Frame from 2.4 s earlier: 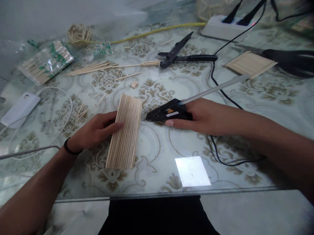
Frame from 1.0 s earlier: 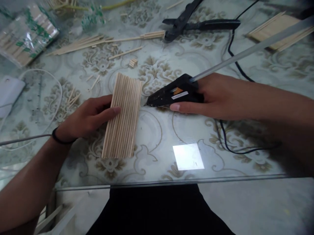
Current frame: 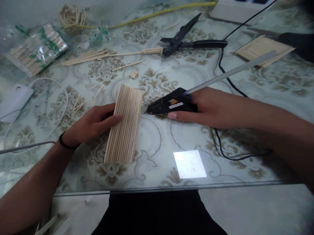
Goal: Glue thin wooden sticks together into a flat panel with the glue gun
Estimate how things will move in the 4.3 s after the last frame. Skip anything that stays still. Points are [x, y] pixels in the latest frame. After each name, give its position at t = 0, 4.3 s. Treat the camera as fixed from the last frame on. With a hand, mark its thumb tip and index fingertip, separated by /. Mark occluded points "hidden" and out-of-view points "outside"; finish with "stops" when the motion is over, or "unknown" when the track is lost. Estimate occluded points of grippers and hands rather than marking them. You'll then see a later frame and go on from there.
black hot glue gun: [172, 103] [178, 98]
right hand: [168, 117]/[168, 113] [166, 116]/[178, 108]

